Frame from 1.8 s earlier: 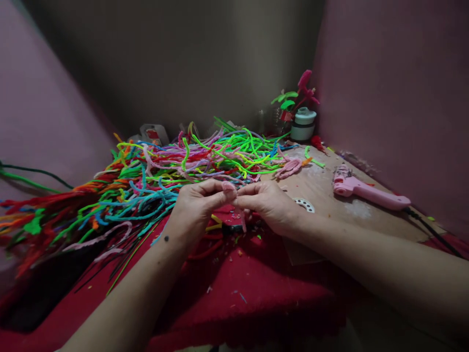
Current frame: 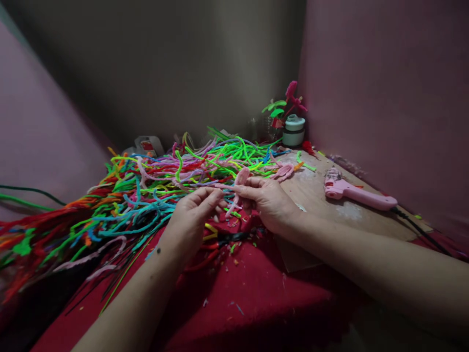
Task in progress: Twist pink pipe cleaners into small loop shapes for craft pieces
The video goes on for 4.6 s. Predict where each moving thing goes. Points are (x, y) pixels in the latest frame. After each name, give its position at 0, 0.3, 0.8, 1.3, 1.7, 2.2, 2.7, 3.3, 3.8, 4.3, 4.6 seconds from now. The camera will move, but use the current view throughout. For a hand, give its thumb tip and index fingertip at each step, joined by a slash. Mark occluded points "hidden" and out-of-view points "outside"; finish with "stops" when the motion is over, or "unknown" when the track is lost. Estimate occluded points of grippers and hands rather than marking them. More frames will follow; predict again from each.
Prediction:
pink pipe cleaner: (240, 182) (240, 188) (237, 194) (232, 194) (222, 196) (232, 198) (235, 193) (238, 193) (237, 200) (236, 194) (235, 198)
left hand: (224, 193)/(226, 196) (239, 206)/(238, 203) (235, 205)/(235, 196) (234, 201)/(234, 196) (228, 200)/(228, 198) (235, 203)/(231, 214) (232, 204)/(229, 204) (231, 212)/(237, 211) (230, 209)/(228, 216) (213, 193)/(214, 183) (226, 202)/(234, 229)
right hand: (232, 188)/(239, 195) (232, 197)/(237, 199) (235, 197)/(239, 201) (234, 197)/(238, 205) (228, 191)/(230, 197) (232, 193)/(234, 205) (232, 199)/(235, 208) (234, 204)/(241, 209) (236, 204)/(237, 211) (237, 201)/(247, 205) (235, 210)/(236, 213)

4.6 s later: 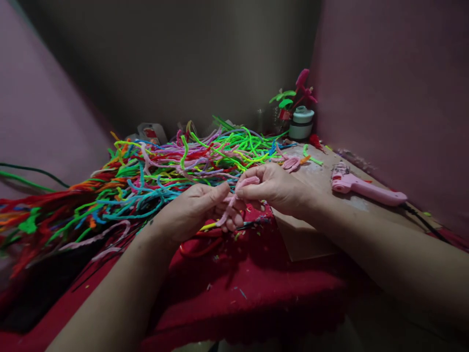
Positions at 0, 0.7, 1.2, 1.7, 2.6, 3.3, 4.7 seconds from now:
pink pipe cleaner: (243, 186) (245, 174) (234, 148) (297, 143) (295, 142) (300, 140) hidden
left hand: (233, 188)/(240, 216) (243, 192)/(241, 207) (232, 169)/(230, 177) (285, 155)/(277, 164) (278, 157)/(275, 163) (281, 157)/(277, 161) (195, 187)/(203, 183)
right hand: (242, 197)/(243, 200) (236, 185)/(242, 192) (226, 205)/(248, 218) (224, 229)/(246, 233) (224, 227)/(237, 234) (224, 227)/(235, 233) (255, 147)/(257, 167)

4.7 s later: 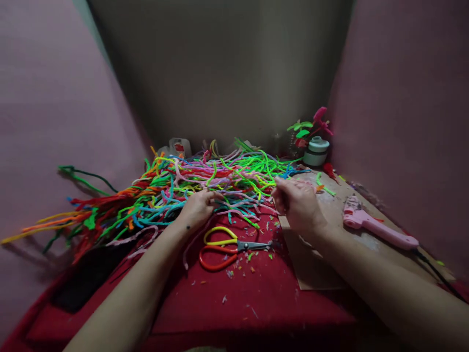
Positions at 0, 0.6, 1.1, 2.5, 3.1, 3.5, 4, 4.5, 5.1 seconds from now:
pink pipe cleaner: (249, 198) (238, 196) (222, 171) (204, 206) (202, 185) (195, 183) (199, 187) (243, 202) (244, 201)
left hand: (216, 203)/(222, 199) (229, 206)/(230, 187) (234, 196)/(233, 180) (162, 173)/(165, 171) (201, 182)/(200, 181) (213, 185)/(218, 192) (209, 183)/(210, 183) (243, 201)/(241, 203) (250, 208)/(249, 204)
right hand: (275, 179)/(275, 196) (254, 197)/(253, 202) (243, 181)/(246, 191) (247, 222)/(245, 228) (249, 210)/(245, 217) (246, 218)/(248, 226) (261, 192)/(255, 190) (253, 198)/(249, 201) (244, 213)/(252, 221)

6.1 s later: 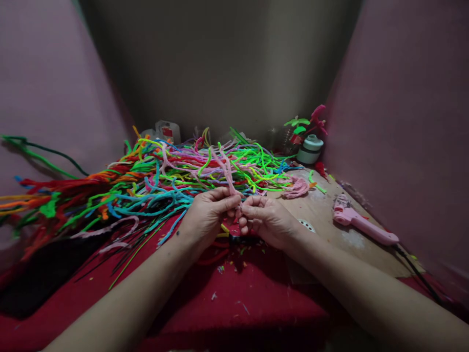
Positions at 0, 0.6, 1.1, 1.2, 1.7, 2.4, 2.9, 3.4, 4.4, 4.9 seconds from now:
pink pipe cleaner: (232, 189) (232, 185) (234, 187) (230, 187) (231, 190) (228, 190) (232, 196) (230, 222) (243, 197) (235, 199)
left hand: (243, 199)/(241, 200) (245, 198)/(238, 205) (246, 200)/(237, 208) (243, 197)/(236, 206) (243, 194)/(236, 204) (242, 193)/(236, 203) (239, 206)/(244, 210) (239, 219)/(234, 221) (245, 206)/(237, 216) (236, 204)/(233, 209)
right hand: (242, 210)/(245, 213) (240, 210)/(244, 207) (239, 212)/(242, 217) (238, 212)/(242, 216) (238, 207)/(239, 217) (240, 205)/(244, 216) (244, 210)/(248, 217) (247, 222)/(246, 232) (246, 214)/(245, 223) (239, 208)/(244, 221)

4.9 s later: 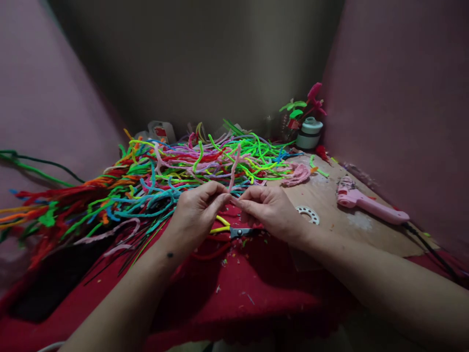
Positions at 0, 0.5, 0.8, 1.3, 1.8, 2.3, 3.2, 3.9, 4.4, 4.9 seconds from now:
pink pipe cleaner: (230, 191) (234, 201) (234, 202) (234, 204) (239, 206) (236, 201) (233, 203) (250, 183) (257, 183) (258, 180)
left hand: (231, 197)/(229, 201) (234, 200)/(230, 210) (231, 199)/(229, 206) (236, 198)/(231, 206) (237, 197)/(234, 198) (232, 193)/(233, 202) (235, 193)/(233, 205) (252, 203)/(247, 213) (257, 215)/(258, 212) (245, 207)/(249, 196)
right hand: (234, 200)/(241, 213) (236, 201)/(240, 209) (233, 208)/(236, 217) (231, 207)/(240, 222) (232, 207)/(235, 217) (231, 207)/(237, 222) (229, 207)/(237, 223) (243, 188)/(246, 196) (247, 188)/(253, 188) (252, 183)/(257, 181)

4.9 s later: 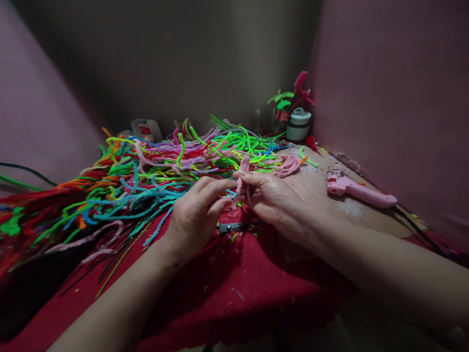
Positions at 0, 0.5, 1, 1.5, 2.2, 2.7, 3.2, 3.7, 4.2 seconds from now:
pink pipe cleaner: (243, 171) (232, 180) (229, 183) (230, 187) (232, 188) (222, 185) (227, 183) stops
left hand: (230, 201)/(234, 189) (227, 203)/(236, 202) (221, 197)/(225, 195) (222, 201)/(222, 202) (226, 207)/(232, 205) (228, 198)/(221, 200) (228, 202)/(224, 196) (229, 210)/(235, 187) (232, 204)/(230, 203)
right hand: (238, 175)/(242, 173) (233, 187)/(238, 189) (231, 198)/(233, 195) (228, 196)/(231, 194) (225, 200)/(229, 201) (225, 194)/(228, 195) (226, 187)/(227, 197) (226, 189)/(228, 196) (227, 186)/(228, 191)

